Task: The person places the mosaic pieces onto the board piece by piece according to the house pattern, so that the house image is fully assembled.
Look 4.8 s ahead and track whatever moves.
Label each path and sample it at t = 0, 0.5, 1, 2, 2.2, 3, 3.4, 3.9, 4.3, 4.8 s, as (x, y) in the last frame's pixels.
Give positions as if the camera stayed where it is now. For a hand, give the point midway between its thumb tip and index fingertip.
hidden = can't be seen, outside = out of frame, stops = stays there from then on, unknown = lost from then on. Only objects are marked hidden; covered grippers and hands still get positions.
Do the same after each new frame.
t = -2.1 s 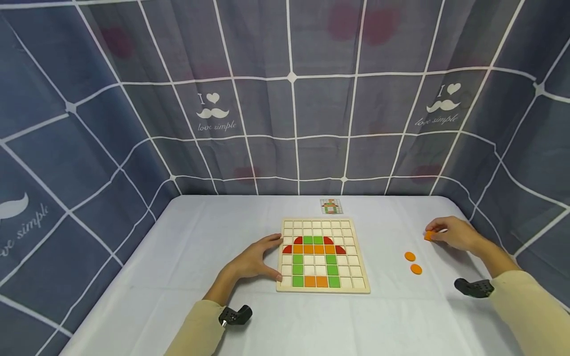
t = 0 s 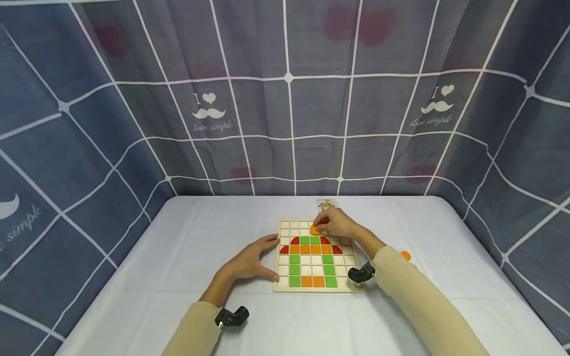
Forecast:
orange round tile: (406, 255) (406, 255) (406, 255) (406, 255) (405, 255) (377, 238) (347, 226) (324, 223) (314, 222) (313, 223)
right hand: (313, 230) (314, 232) (340, 230) (403, 258) (405, 259) (378, 241) (347, 228) (323, 224) (313, 223) (312, 221)

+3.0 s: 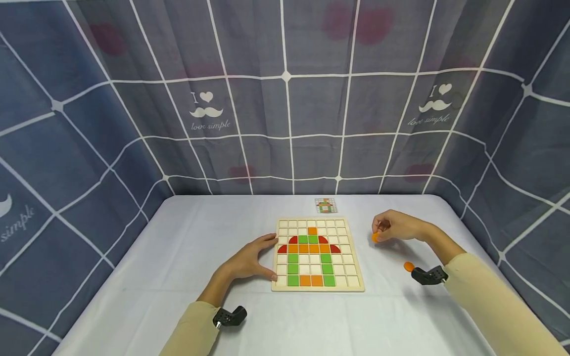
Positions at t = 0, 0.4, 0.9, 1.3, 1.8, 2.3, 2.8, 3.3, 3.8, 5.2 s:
orange round tile: (375, 237) (345, 226) (322, 222) (312, 221) stops
orange round tile: (409, 266) (409, 266) (409, 266) (409, 266) (409, 266) (409, 266) (409, 266) (409, 266) (408, 265) (340, 226)
right hand: (376, 240) (346, 228) (321, 223) (311, 222) (310, 220) (330, 217) (358, 224) (389, 242) (408, 270) (340, 227)

